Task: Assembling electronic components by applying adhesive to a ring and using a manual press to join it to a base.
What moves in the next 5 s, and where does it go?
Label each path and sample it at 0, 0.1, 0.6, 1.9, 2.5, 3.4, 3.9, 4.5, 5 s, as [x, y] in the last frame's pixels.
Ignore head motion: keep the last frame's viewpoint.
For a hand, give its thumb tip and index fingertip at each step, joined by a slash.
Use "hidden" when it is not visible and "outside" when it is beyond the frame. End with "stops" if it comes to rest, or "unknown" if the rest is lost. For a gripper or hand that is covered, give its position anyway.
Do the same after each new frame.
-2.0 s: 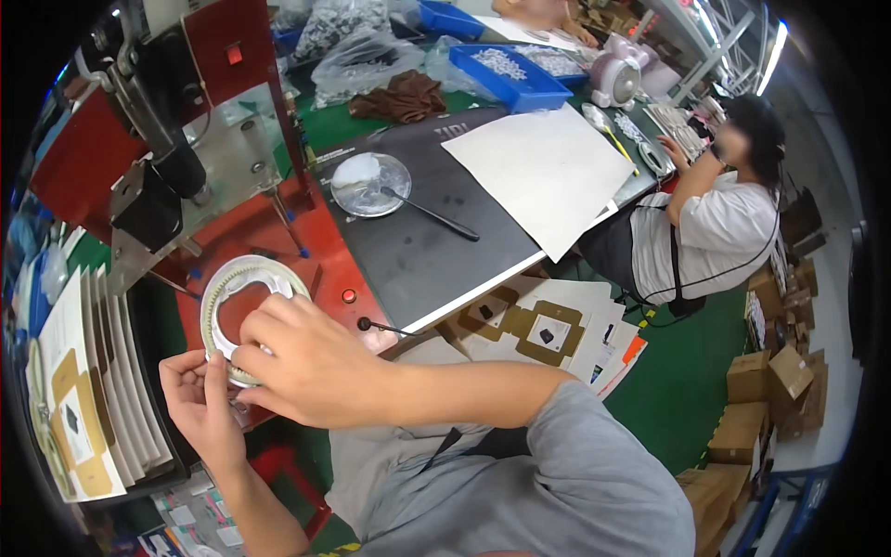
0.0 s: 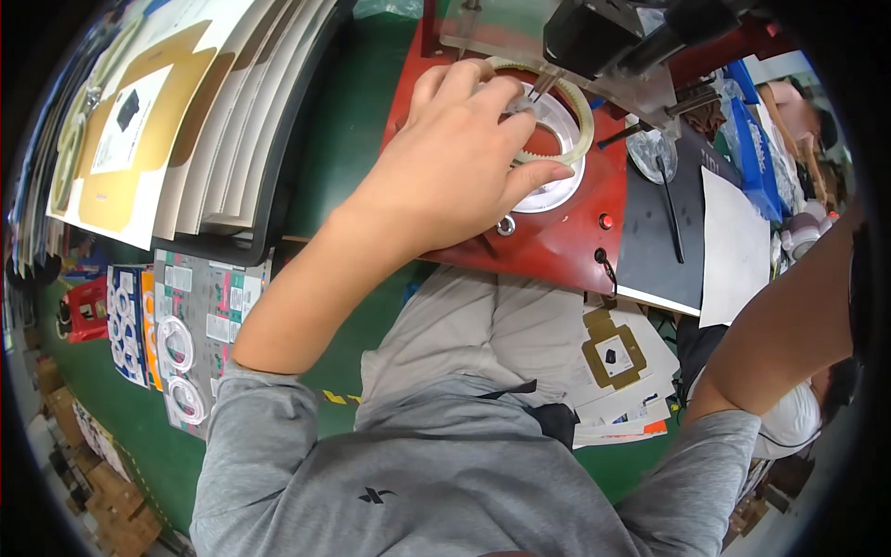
translucent toothed ring: [540, 114] [540, 116] [536, 120] [501, 104] [494, 112] [532, 113] [550, 124] [525, 139] [554, 136]
left hand: [544, 167]/[529, 119] [545, 169]/[529, 119] [540, 170]/[529, 120] [488, 185]/[494, 165] [471, 184]/[484, 170] [460, 210]/[478, 185] [453, 206]/[484, 176] [454, 159]/[449, 138] [470, 126]/[486, 104]

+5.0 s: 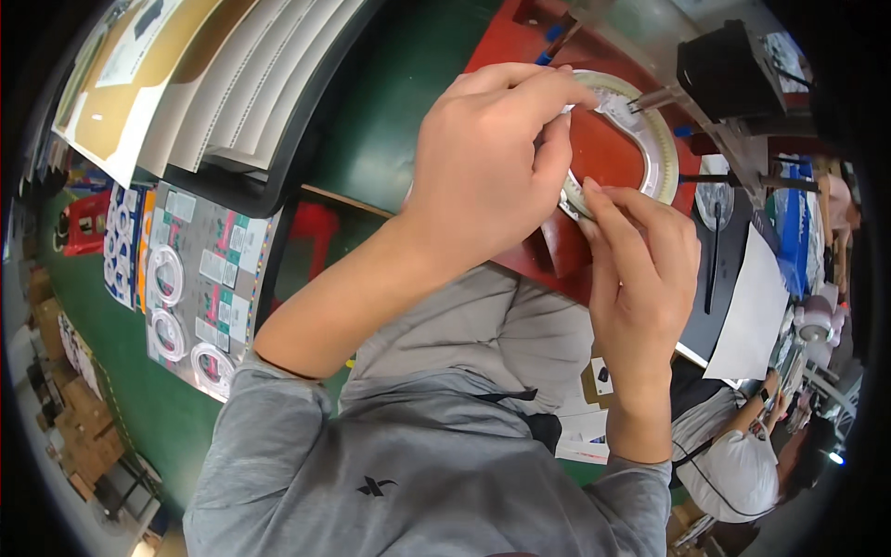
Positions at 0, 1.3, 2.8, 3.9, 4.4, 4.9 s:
white plastic ring base: [613, 150] [544, 120] [760, 336] [760, 336] [760, 336] hidden
translucent toothed ring: [615, 148] [512, 103] [760, 336] [760, 336] [760, 336] hidden
white plastic ring base: [166, 276] [166, 276] [166, 276] hidden [403, 178] [595, 148]
left hand: [559, 117]/[585, 99] [519, 88]/[497, 55] [315, 260]/[318, 261] [179, 277]/[160, 267] [329, 239]/[348, 178] [585, 259]/[619, 233]

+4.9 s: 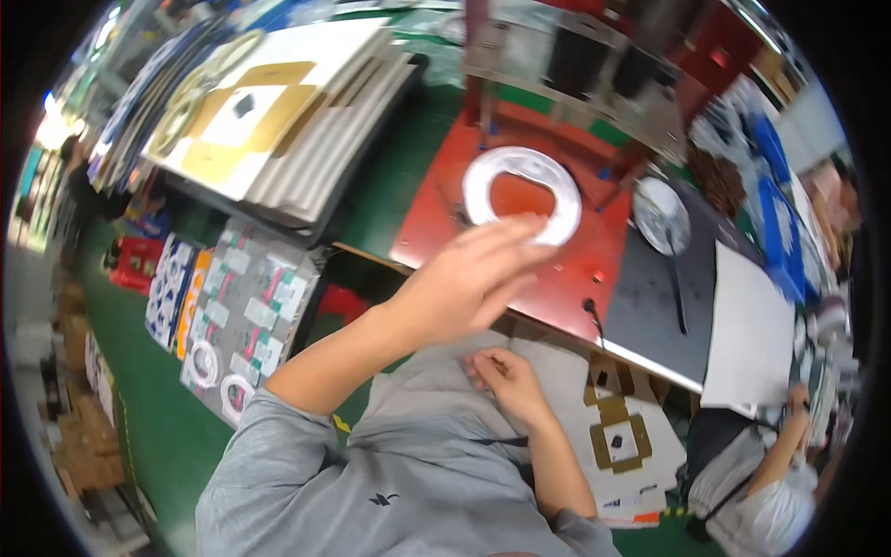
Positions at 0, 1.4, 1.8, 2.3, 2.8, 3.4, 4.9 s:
translucent toothed ring: hidden [337, 345] [402, 347] [506, 348] [554, 371] [552, 377] [518, 350]
left hand: [525, 279]/[544, 252] [344, 313]/[341, 345] [386, 313]/[383, 334] [432, 299]/[453, 336] [502, 320]/[505, 326] [484, 367]/[495, 340] [482, 324]/[497, 302]
right hand: [474, 360]/[465, 364] [390, 391]/[387, 385] [417, 367]/[420, 381] [571, 329]/[544, 370] [603, 350]/[581, 393] [601, 359]/[586, 403] [663, 306]/[674, 307]

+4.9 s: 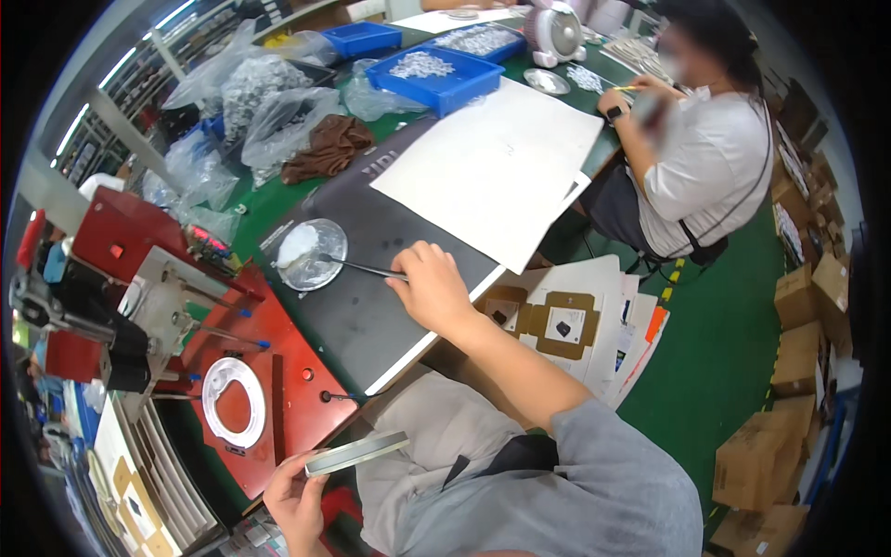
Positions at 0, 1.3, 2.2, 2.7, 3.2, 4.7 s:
translucent toothed ring: [356, 453] [322, 483] [262, 490] [258, 508] [297, 510] [225, 400]
black adhesive brush: [362, 267] [342, 231] [307, 395] [255, 456] [315, 499] [300, 335]
left hand: [319, 474]/[305, 456] [293, 502]/[278, 482] [248, 490]/[224, 474] [237, 505]/[217, 493] [293, 520]/[280, 506] [222, 416]/[215, 421]
right hand: [393, 282]/[399, 269] [385, 230]/[380, 224] [382, 361]/[356, 354] [337, 433]/[295, 423] [404, 476]/[364, 445] [249, 439]/[239, 422]

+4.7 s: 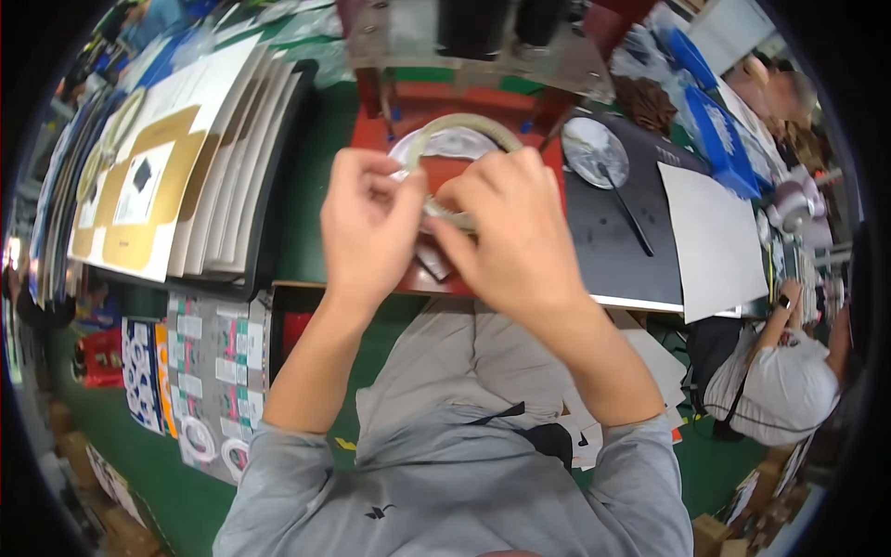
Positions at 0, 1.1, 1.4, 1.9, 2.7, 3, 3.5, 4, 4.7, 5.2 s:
translucent toothed ring: [466, 170] [461, 164] [451, 167] [447, 153] [453, 161] [453, 161] [451, 163] [450, 161] [448, 160] [449, 174]
left hand: [417, 175]/[393, 172] [492, 188]/[477, 151] [475, 203]/[449, 171] [460, 183]/[445, 153] [349, 231]/[338, 203] [364, 220]/[357, 190] [422, 235]/[428, 221] [406, 223]/[405, 212] [402, 242]/[417, 217] [394, 247]/[410, 218]
right hand: [439, 227]/[454, 203] [816, 138]/[814, 130] [823, 208]/[823, 199] [689, 102]/[696, 85] [542, 290]/[552, 232] [551, 223]/[550, 183] [487, 210]/[478, 194] [474, 210]/[461, 189] [476, 208]/[471, 191] [462, 231]/[457, 210]

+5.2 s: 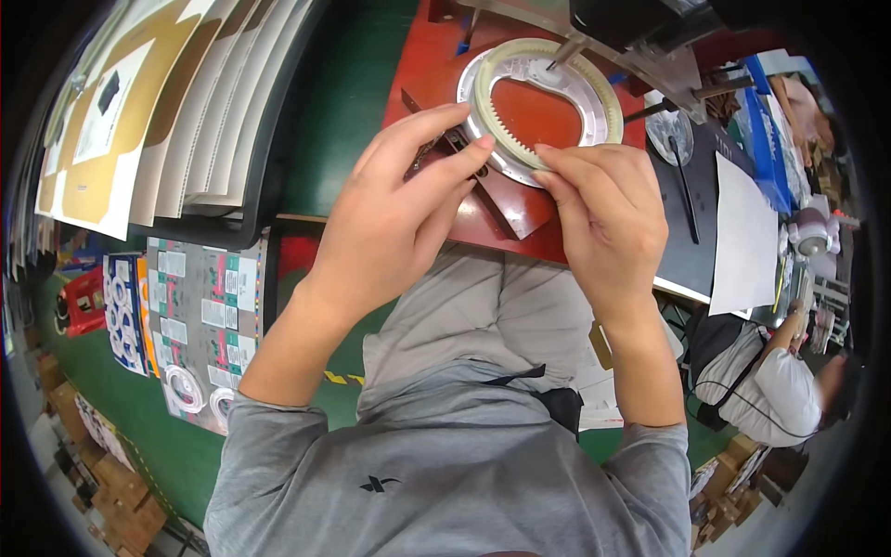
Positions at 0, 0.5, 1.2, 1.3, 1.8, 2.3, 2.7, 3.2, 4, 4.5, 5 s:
white plastic ring base: [536, 116] [536, 116] [536, 116] [536, 116] [536, 116] [531, 107] [524, 158] [674, 273] [761, 259] stops
translucent toothed ring: [547, 106] [541, 110] [534, 118] [531, 116] [526, 115] [530, 105] [529, 160] [672, 272] [761, 259] stops
left hand: [457, 182]/[489, 149] [482, 112]/[475, 94] [476, 92]/[489, 72] [476, 89]/[493, 69] [481, 96]/[473, 61] [469, 80]/[438, 60] [412, 160]/[422, 101] [620, 324]/[624, 261] [501, 310]/[501, 309] [217, 314]/[207, 310] [252, 379]/[232, 398]
right hand: [544, 177]/[549, 153] [533, 174]/[539, 153] [556, 124]/[592, 67] [543, 119]/[583, 67] [603, 158]/[652, 104] unknown

